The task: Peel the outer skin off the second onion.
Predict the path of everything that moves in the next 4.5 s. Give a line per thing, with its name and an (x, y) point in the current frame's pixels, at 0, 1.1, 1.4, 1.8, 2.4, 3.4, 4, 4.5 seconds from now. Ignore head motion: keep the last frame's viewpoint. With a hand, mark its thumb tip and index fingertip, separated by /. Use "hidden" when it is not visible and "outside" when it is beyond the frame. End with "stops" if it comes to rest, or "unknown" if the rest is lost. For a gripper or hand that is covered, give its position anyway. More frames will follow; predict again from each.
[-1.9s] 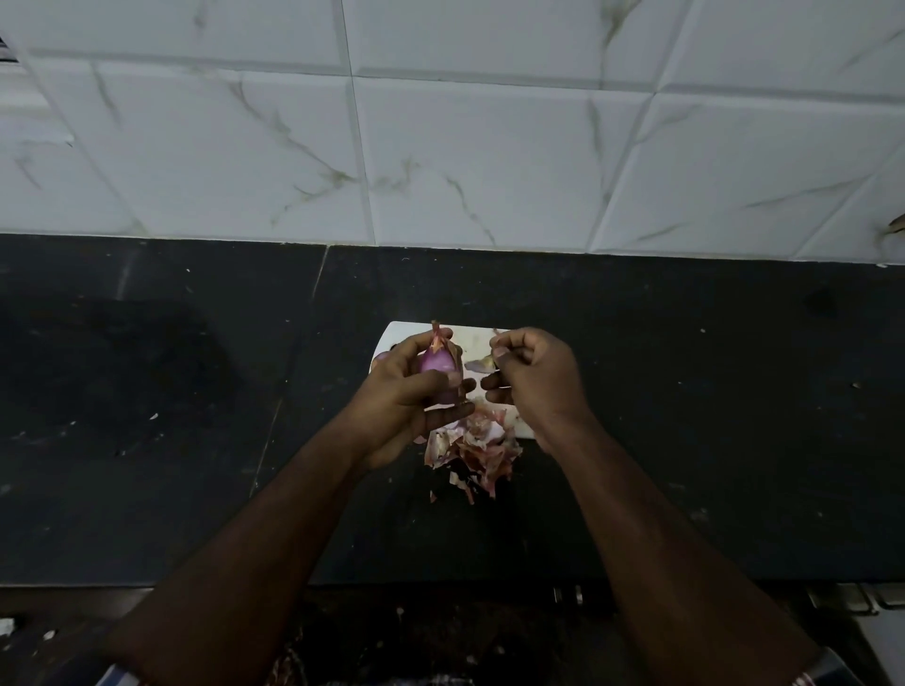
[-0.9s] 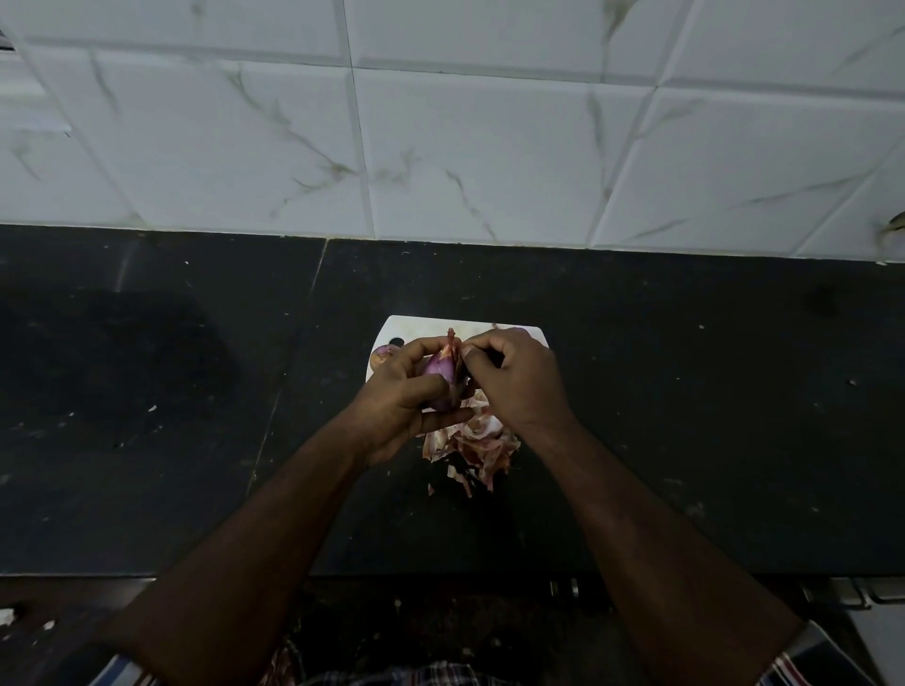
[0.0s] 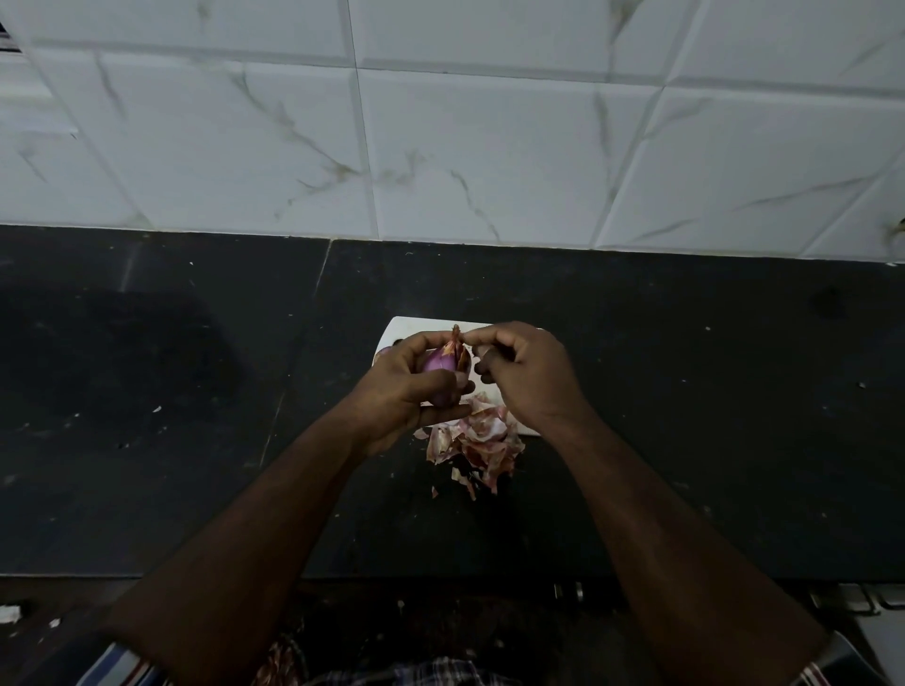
large purple onion: (443, 375) (432, 353) (419, 352) (433, 363) (446, 370) (447, 373) (452, 378) (445, 372)
left hand: (464, 386)/(465, 349) (421, 328)/(436, 335) (414, 337)/(431, 334) (436, 356)/(449, 333) (453, 358)/(461, 344) (457, 354)/(461, 348) (458, 362)/(467, 353) (450, 362)/(446, 347)
right hand: (483, 348)/(463, 337) (492, 389)/(484, 383) (504, 406)/(495, 399) (458, 366)/(464, 339) (453, 365)/(452, 347) (462, 364)/(453, 345) (471, 360)/(469, 355) (466, 359)/(463, 349)

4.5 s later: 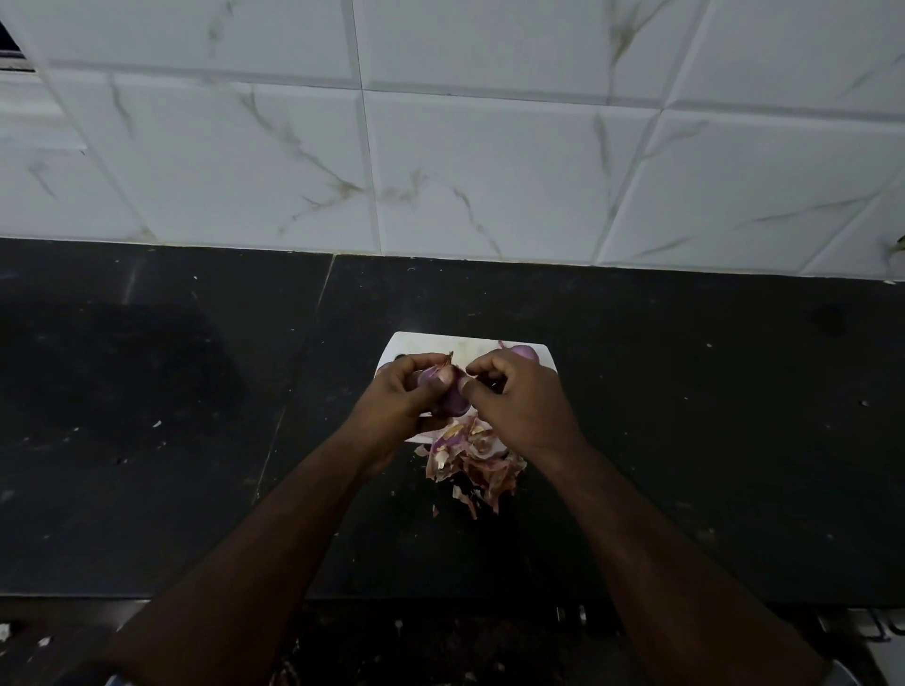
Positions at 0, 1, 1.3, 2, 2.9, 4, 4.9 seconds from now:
large purple onion: (447, 389) (445, 388) (440, 393) (436, 397) (450, 404) (456, 391) (481, 397)
left hand: (453, 379)/(448, 363) (459, 426)/(457, 363) (471, 416)/(464, 366) (420, 351)/(459, 376) (439, 339)/(466, 390) (443, 352)/(462, 376) (506, 399)/(499, 368)
right hand: (468, 376)/(466, 366) (476, 367)/(477, 367) (478, 372)/(464, 356) (429, 424)/(430, 368) (452, 362)/(442, 359) (481, 375)/(473, 369) (503, 368)/(491, 372)

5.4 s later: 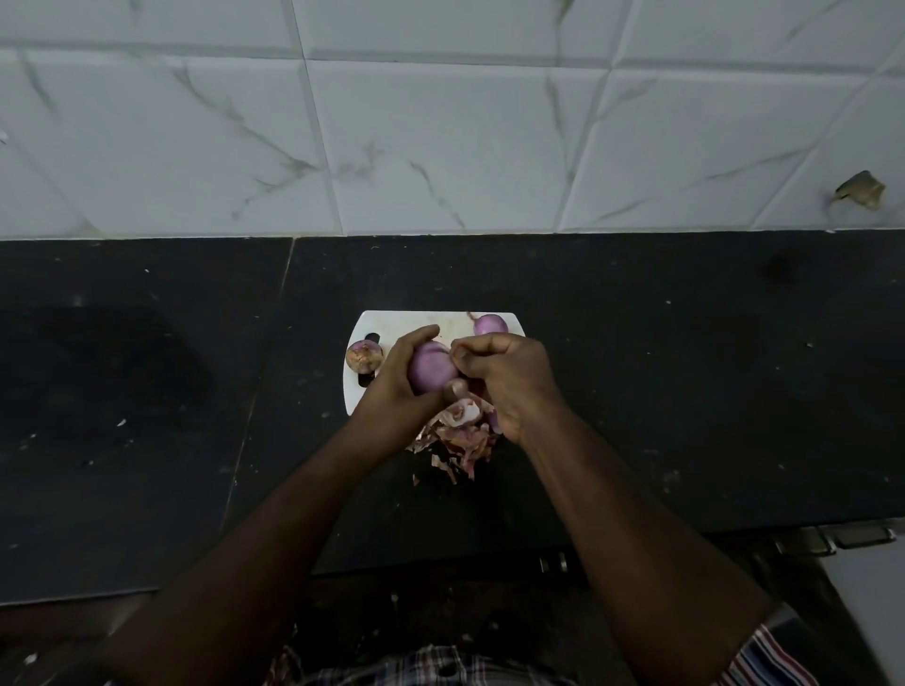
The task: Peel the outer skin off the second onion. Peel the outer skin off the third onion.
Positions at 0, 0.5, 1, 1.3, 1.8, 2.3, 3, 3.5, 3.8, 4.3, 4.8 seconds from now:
large purple onion: (433, 368) (438, 371) (430, 370) (429, 369) (415, 366) (417, 366) (396, 357) (417, 345) (439, 334) (432, 321) (438, 321)
left hand: (464, 390)/(438, 329) (436, 399)/(449, 343) (442, 409)/(438, 333) (435, 400)/(439, 339) (437, 401)/(423, 333) (430, 394)/(426, 333) (418, 384)/(398, 338) (434, 373)/(426, 337) (457, 362)/(438, 310) (446, 344)/(433, 307) (435, 341)/(437, 300)
right hand: (454, 357)/(452, 346) (457, 360)/(454, 348) (451, 349)/(438, 367) (449, 348)/(435, 355) (446, 364)/(432, 354) (440, 364)/(435, 366) (461, 368)/(455, 390) (442, 338)/(438, 342) (470, 338)/(471, 333) (467, 364)/(467, 347) (429, 393)/(418, 369)

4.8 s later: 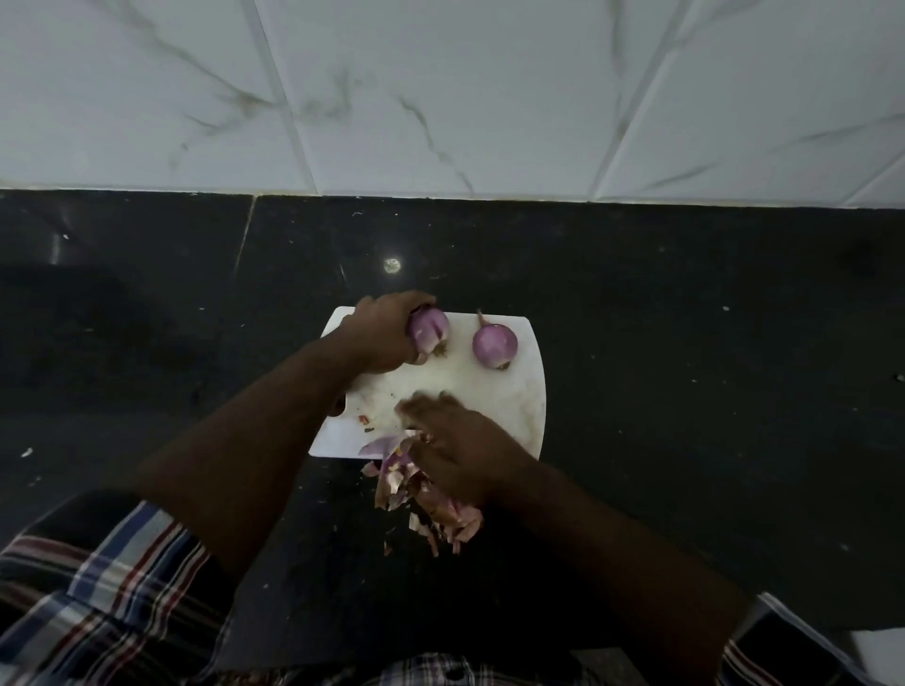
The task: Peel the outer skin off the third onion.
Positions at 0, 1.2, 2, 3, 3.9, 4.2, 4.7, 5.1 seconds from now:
large purple onion: (428, 331) (412, 359) (383, 426) (371, 401) (374, 397) (410, 347) (426, 335) (420, 338)
small peeled purple onion: (495, 345) (495, 345) (495, 345) (495, 345) (495, 345) (495, 345) (495, 341) (459, 327)
left hand: (423, 359)/(430, 300) (430, 361)/(420, 330) (399, 435)/(399, 386) (405, 428)/(374, 355) (391, 428)/(391, 352) (405, 368)/(422, 306) (406, 348)/(429, 306) (467, 315)/(467, 306)
right hand: (409, 440)/(398, 401) (451, 359)/(446, 336) (461, 422)/(441, 406) (445, 421)/(435, 427) (457, 433)/(443, 408) (473, 409)/(474, 396) (472, 353)/(506, 335) (455, 352)/(473, 305)

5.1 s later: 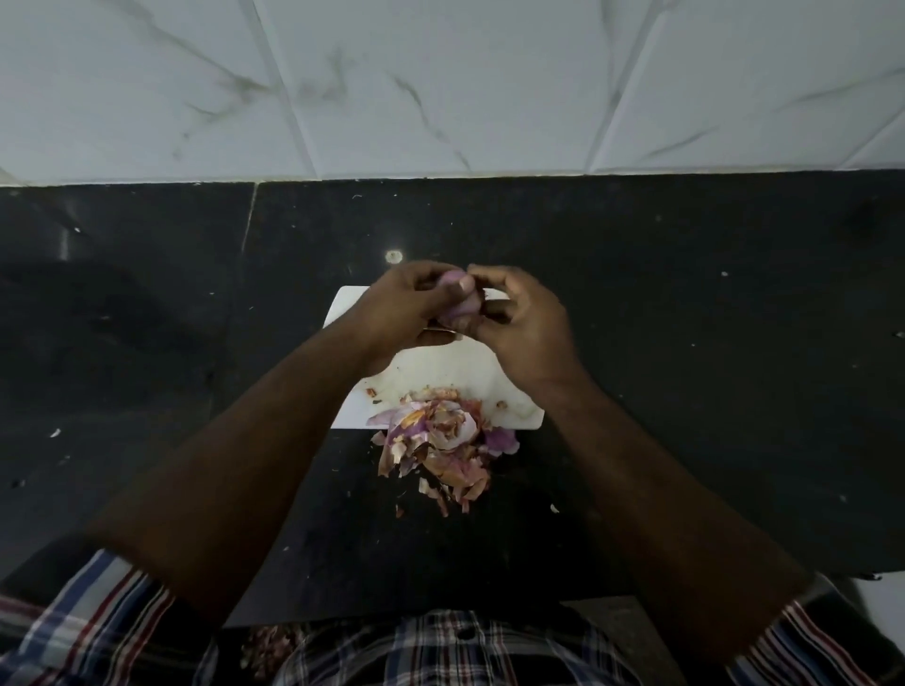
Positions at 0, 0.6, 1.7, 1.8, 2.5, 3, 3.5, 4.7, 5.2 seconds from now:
small peeled purple onion: (460, 296) (440, 329) (454, 326) (492, 310) (485, 319) stops
small onion with brownish skin: (325, 361) (325, 361) (325, 361) (325, 361) (386, 354) (391, 382) (339, 447) (411, 446) (398, 430)
left hand: (467, 282)/(466, 275) (450, 343)/(448, 309) (447, 346)/(446, 273) (393, 308)/(386, 258) (405, 347)/(401, 333) (402, 353)/(416, 359) (362, 426)/(382, 376) (414, 435)/(425, 382) (398, 427)/(417, 369)
right hand: (456, 319)/(472, 273) (489, 335)/(467, 334) (474, 313)/(467, 301) (508, 301)/(505, 295) (407, 362)/(416, 310) (395, 374)/(406, 339) (387, 413)/(385, 374) (465, 393)/(442, 378) (428, 394)/(428, 377)

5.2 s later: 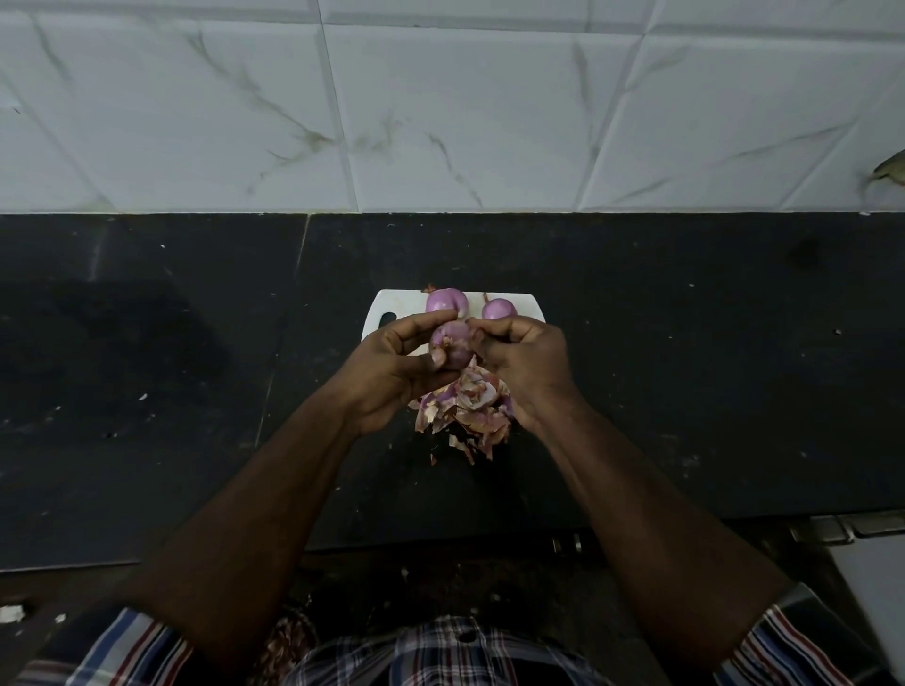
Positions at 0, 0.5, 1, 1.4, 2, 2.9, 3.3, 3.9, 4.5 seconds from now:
left hand: (444, 363)/(459, 320) (442, 355)/(455, 324) (443, 354)/(454, 328) (441, 351)/(453, 329) (436, 347)/(449, 321) (429, 344)/(445, 329) (436, 345)/(444, 327) (460, 357)/(443, 329) (445, 357)/(437, 327)
right hand: (467, 337)/(467, 326) (453, 355)/(455, 325) (445, 362)/(459, 336) (446, 359)/(464, 335) (454, 350)/(464, 334) (441, 358)/(454, 330) (447, 359)/(460, 339) (467, 327)/(473, 319) (461, 333)/(456, 325)

